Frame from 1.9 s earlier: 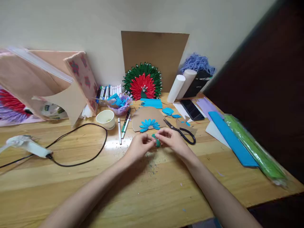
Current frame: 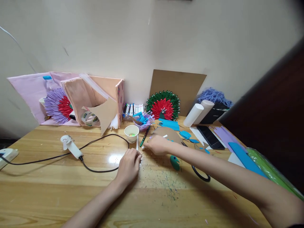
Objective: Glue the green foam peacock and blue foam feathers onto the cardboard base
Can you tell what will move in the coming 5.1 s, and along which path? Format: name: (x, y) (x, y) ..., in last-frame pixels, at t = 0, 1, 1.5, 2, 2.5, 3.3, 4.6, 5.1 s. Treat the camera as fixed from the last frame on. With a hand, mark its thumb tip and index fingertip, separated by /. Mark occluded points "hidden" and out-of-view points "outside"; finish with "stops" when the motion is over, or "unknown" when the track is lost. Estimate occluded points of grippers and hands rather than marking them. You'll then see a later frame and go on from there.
white marker with green tip: (158, 140) (153, 163) (160, 173) (159, 174) (159, 174) (158, 169) (162, 167) (164, 162)
thin cardboard sliver: hidden hidden (143, 168) (143, 168) (143, 167) (147, 169) (150, 169) (153, 166)
left hand: (139, 155)/(140, 159) (142, 168)/(142, 172) (143, 169)/(140, 177) (143, 170)/(140, 176) (142, 170)/(140, 176) (145, 169)/(145, 172) (152, 175)/(151, 172) (153, 168)/(150, 170)
right hand: (152, 148)/(148, 148) (155, 176)/(151, 164) (150, 172)/(151, 170) (151, 174)/(150, 172) (151, 172)/(151, 171) (149, 170)/(150, 169) (152, 172)/(153, 167) (153, 162)/(158, 158)

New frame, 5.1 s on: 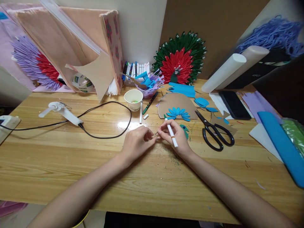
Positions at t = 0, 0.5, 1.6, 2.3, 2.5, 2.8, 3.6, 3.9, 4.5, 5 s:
white marker with green tip: (171, 133) (172, 132) (170, 139) (167, 142) (167, 142) (167, 142) (166, 142) (170, 137) (178, 133) (180, 97)
thin cardboard sliver: (156, 135) (156, 134) (150, 130) (150, 131) (150, 131) (150, 130) (150, 130) (150, 129) stops
left hand: (156, 137)/(153, 139) (154, 136)/(153, 137) (147, 133)/(148, 133) (146, 138)/(147, 139) (146, 138)/(147, 138) (146, 138)/(147, 139) (145, 138)/(146, 140) (147, 135)/(146, 137) (143, 125)/(143, 125) (145, 118)/(148, 108)
right hand: (157, 132)/(163, 128) (158, 130)/(163, 126) (162, 137)/(162, 135) (160, 140)/(158, 137) (161, 140)/(158, 138) (161, 140)/(158, 138) (160, 140)/(158, 138) (163, 135)/(162, 132) (170, 127)/(170, 123) (171, 98)/(170, 94)

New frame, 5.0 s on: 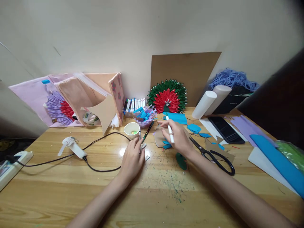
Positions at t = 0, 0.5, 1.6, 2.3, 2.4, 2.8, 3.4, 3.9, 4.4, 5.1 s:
white marker with green tip: (170, 130) (154, 121) (155, 115) (163, 121) (164, 129) (169, 157) (170, 166) (176, 170) (198, 156) (239, 170)
white capped marker: (140, 139) (145, 145) stops
black scissors: (211, 156) (211, 156) (211, 156) (211, 156) (211, 156) (211, 156) (211, 156) (211, 156) (211, 156) (224, 156)
thin cardboard sliver: hidden hidden hidden hidden hidden (159, 157) (157, 166) (161, 168) (155, 163) (194, 140)
left hand: (144, 149)/(146, 139) (141, 152)/(143, 145) (141, 152)/(146, 149) (142, 153)/(146, 149) (145, 152)/(148, 150) (156, 158)/(158, 165) (154, 165)/(154, 174) (160, 170)/(160, 169) (162, 169)/(157, 170) (196, 143)/(193, 146)
right hand: (163, 131)/(162, 128) (155, 123)/(150, 119) (153, 114)/(153, 116) (161, 119)/(160, 121) (162, 129)/(162, 134) (166, 156)/(165, 162) (161, 167)/(166, 167) (163, 170)/(173, 169) (187, 159)/(193, 158) (216, 159)/(221, 160)

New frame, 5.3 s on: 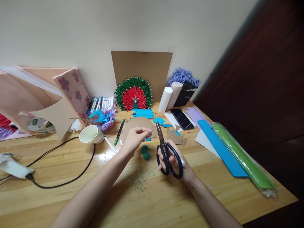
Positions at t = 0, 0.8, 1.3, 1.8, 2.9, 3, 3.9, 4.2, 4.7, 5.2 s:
white marker with green tip: (180, 159) (170, 158) (170, 153) (171, 151) (133, 164) (132, 164) (135, 156) (137, 168) (141, 164) (141, 163)
thin cardboard sliver: (152, 129) (155, 128) (155, 129) (156, 129) (119, 169) (119, 169) (124, 163) stops
left hand: (153, 130)/(152, 133) (157, 129)/(154, 135) (156, 129)/(154, 134) (157, 129)/(154, 133) (121, 169)/(120, 175) (121, 169)/(120, 174) (116, 179)/(123, 167) stops
right hand: (170, 157)/(164, 152) (158, 162)/(163, 152) (155, 155)/(166, 150) (158, 150)/(170, 148) (120, 167)/(130, 162) (119, 168)/(130, 161) (126, 157)/(127, 155) (132, 164)/(128, 161) (132, 163)/(132, 164) (132, 162)/(132, 162)

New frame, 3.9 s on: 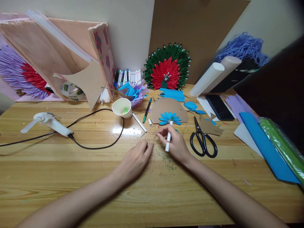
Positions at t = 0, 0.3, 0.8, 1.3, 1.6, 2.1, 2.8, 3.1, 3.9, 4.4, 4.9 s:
white marker with green tip: (169, 136) (172, 148) (174, 144) stops
left hand: (147, 153)/(153, 143) (147, 153)/(153, 143) (148, 153)/(153, 144) (149, 153)/(154, 144) (149, 153)/(154, 144) (149, 153)/(154, 144) (149, 153)/(153, 143) (149, 152)/(154, 143) (148, 145)/(156, 139) (147, 145)/(156, 140) (150, 148)/(156, 144)
right hand: (159, 135)/(160, 133) (166, 143)/(161, 140) (164, 142)/(163, 142) (164, 141)/(164, 141) (163, 142)/(164, 142) (164, 140)/(164, 141) (164, 144)/(164, 144) stops

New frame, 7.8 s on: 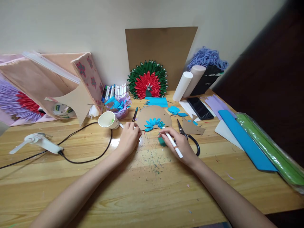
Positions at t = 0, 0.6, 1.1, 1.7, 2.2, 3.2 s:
white marker with green tip: (172, 142) (165, 146) (152, 149) (150, 150) (146, 148) (147, 151)
thin cardboard sliver: hidden (151, 144) (144, 148) (138, 144) (137, 146) (137, 148)
left hand: (140, 131)/(140, 133) (151, 144)/(151, 146) (144, 165)/(149, 156) (139, 160)/(143, 153) (132, 152)/(135, 147) (134, 150)/(134, 152)
right hand: (163, 137)/(161, 134) (154, 145)/(155, 139) (148, 146)/(144, 143) (144, 147)/(141, 144) (143, 144)/(142, 142) (142, 148)/(141, 147)

